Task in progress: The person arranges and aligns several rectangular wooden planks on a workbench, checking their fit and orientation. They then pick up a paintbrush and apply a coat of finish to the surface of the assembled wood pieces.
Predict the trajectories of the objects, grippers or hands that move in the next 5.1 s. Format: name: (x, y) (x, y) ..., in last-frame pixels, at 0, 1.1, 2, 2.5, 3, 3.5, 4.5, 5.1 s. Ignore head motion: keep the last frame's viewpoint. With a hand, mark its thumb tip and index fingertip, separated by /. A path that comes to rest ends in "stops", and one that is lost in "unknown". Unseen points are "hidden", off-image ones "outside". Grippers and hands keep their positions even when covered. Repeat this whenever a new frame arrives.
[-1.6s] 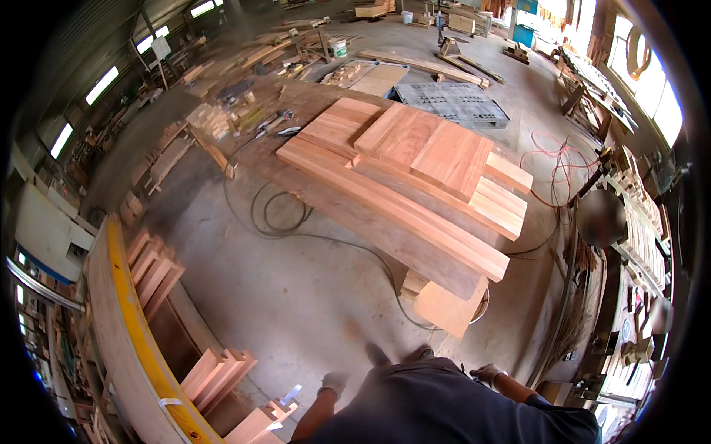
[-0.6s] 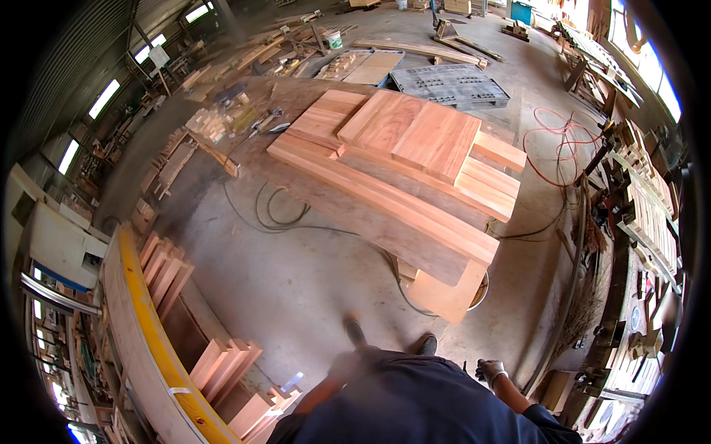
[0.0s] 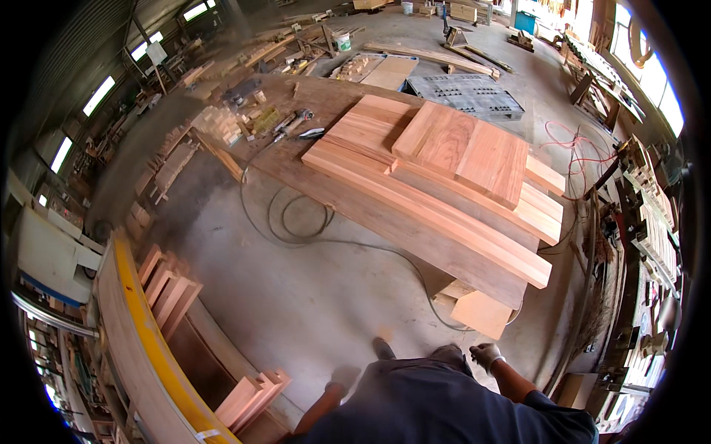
left hand: (357, 371)/(354, 377) (349, 268)/(347, 272) (370, 194)/(364, 170) stops
right hand: (471, 349)/(473, 356) (453, 251)/(464, 237) (447, 249)/(465, 242) (445, 243)/(458, 244) stops

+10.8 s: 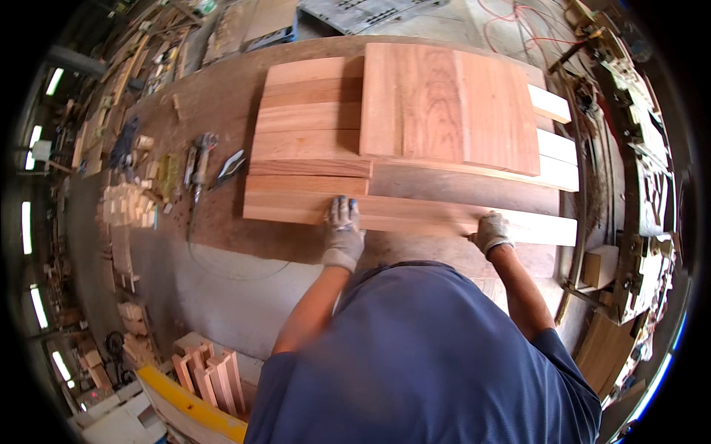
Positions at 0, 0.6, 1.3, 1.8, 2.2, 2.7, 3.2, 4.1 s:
right hand: (466, 239)/(485, 230) (466, 239)/(482, 231) (466, 239)/(482, 231) (466, 239)/(482, 232) (466, 238)/(482, 231) (466, 239)/(482, 231) (467, 239)/(484, 231) (407, 172)/(404, 171)

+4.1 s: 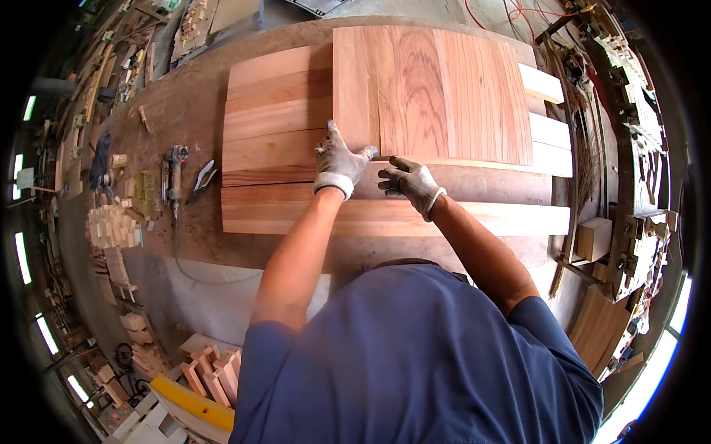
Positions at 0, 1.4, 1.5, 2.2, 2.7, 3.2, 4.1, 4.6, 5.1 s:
short wide wooden board: (355, 91) (270, 229) (275, 228) (279, 214) stops
left hand: (372, 151)/(325, 124) (298, 247)/(295, 233) (300, 245)/(297, 232) (274, 248)/(259, 243) (251, 234)/(216, 203) (247, 234)/(212, 202) stops
right hand: (387, 170)/(384, 167) (342, 217)/(336, 219) (341, 220)/(335, 216) (358, 240)/(367, 203) (352, 240)/(359, 201) (349, 237)/(354, 201) (349, 241)/(350, 206) (349, 234)/(349, 207) (348, 238)/(353, 202)

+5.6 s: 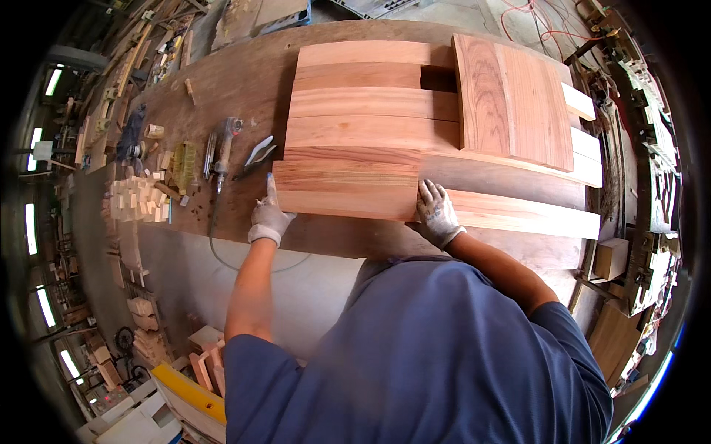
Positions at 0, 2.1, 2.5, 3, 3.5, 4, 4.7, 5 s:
left hand: (293, 212)/(268, 173) (391, 221)/(379, 182) unknown
right hand: (409, 224)/(417, 191) (479, 229)/(491, 189) stops

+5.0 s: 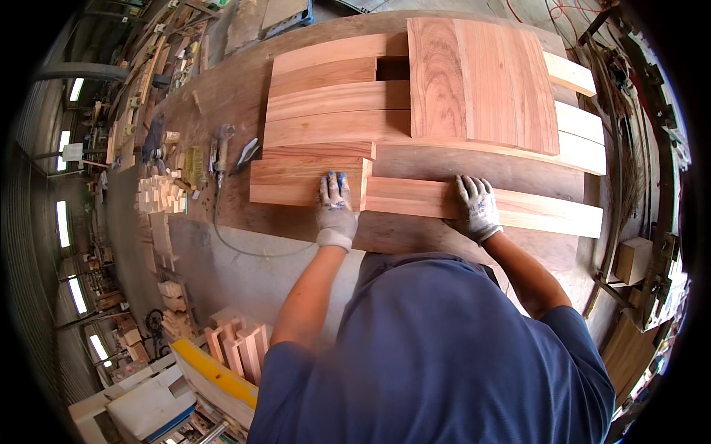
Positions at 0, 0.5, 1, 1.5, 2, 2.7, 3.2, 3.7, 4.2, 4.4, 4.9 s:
short wide wooden board: (307, 182) (307, 182) (314, 181) (336, 189) (369, 90) (387, 80) (385, 78) (393, 72) (385, 77) stops
left hand: (356, 207)/(341, 175) (343, 212)/(329, 181) (272, 183)/(262, 184) (288, 186)/(286, 194) (356, 120)/(356, 114) (377, 127)/(365, 112) (385, 124)/(372, 107) (386, 120)/(371, 100) (384, 123)/(370, 105) (378, 120)/(368, 100) (380, 143)/(367, 105)
right hand: (447, 220)/(459, 176) (425, 216)/(440, 176) (362, 188)/(379, 183) (380, 178)/(380, 177) (401, 117)/(393, 115) (394, 138)/(390, 147) (399, 167)/(395, 173) (413, 176)/(411, 179) (412, 175)/(409, 180) stops

